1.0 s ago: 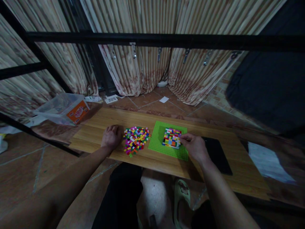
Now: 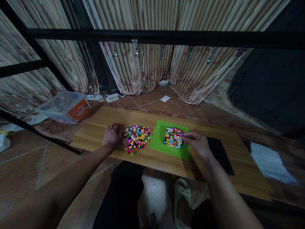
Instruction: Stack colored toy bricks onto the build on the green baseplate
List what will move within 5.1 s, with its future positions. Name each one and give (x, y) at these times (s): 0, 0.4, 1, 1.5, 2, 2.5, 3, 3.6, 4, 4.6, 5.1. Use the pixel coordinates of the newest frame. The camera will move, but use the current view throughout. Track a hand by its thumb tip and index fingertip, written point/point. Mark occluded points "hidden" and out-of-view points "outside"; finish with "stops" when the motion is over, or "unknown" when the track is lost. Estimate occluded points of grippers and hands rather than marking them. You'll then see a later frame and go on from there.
right hand: (180, 137)/(182, 136) (180, 137)/(182, 136) (178, 135)/(179, 130) (174, 138)/(173, 128) (177, 139)/(176, 129) (191, 134)/(194, 126) (206, 151)/(224, 146) (206, 153)/(226, 144) (207, 153)/(224, 141) (219, 162)/(226, 145) (228, 144)/(229, 145)

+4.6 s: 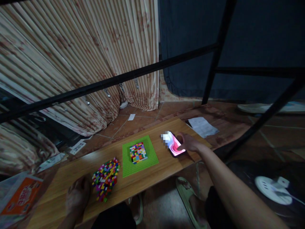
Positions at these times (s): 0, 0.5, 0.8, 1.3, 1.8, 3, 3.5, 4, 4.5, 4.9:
right hand: (178, 150)/(177, 134) (176, 134)/(179, 132) (179, 131)/(184, 128) (182, 129)/(185, 127) (179, 146)/(179, 141) (179, 135)/(176, 133) (178, 137)/(174, 132) (170, 139)/(168, 136) (170, 138)/(169, 133) (183, 137)/(178, 136)

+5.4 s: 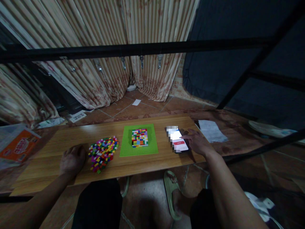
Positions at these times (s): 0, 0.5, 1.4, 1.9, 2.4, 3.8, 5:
right hand: (189, 139)/(181, 138) (194, 131)/(186, 129) (135, 160)/(132, 163) (116, 165)/(112, 168) (105, 171)/(106, 171) (111, 163)/(110, 165) (115, 162)/(115, 168)

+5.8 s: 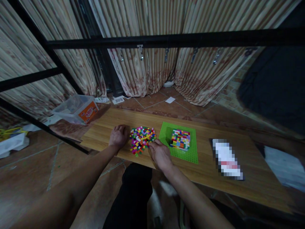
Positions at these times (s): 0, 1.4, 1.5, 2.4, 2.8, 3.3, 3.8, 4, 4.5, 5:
small colored toy brick: (149, 146) (183, 138) (183, 138) (187, 137) (188, 137) (187, 137) (187, 137) hidden hidden hidden
right hand: (151, 146)/(147, 148) (186, 141)/(182, 139) (187, 141)/(181, 138) (189, 140)/(187, 137) (188, 139)/(188, 137) (187, 139)/(187, 137) (187, 139)/(186, 137) (188, 136)/(187, 135) (151, 148)/(150, 148) (150, 146)/(150, 148)

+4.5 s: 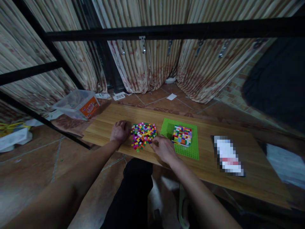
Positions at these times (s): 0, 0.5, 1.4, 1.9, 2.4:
small toy brick: hidden (149, 141) (191, 134) stops
right hand: (152, 144)/(151, 144) (151, 142)/(150, 144) (191, 135)/(191, 134) (188, 136)/(187, 137) (190, 138)/(188, 135)

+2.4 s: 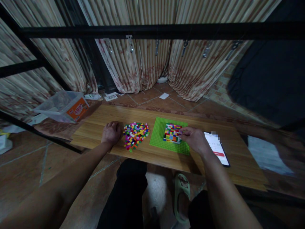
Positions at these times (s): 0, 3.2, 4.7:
right hand: (181, 135)/(179, 132) (93, 158)/(90, 166) (181, 143)/(182, 143)

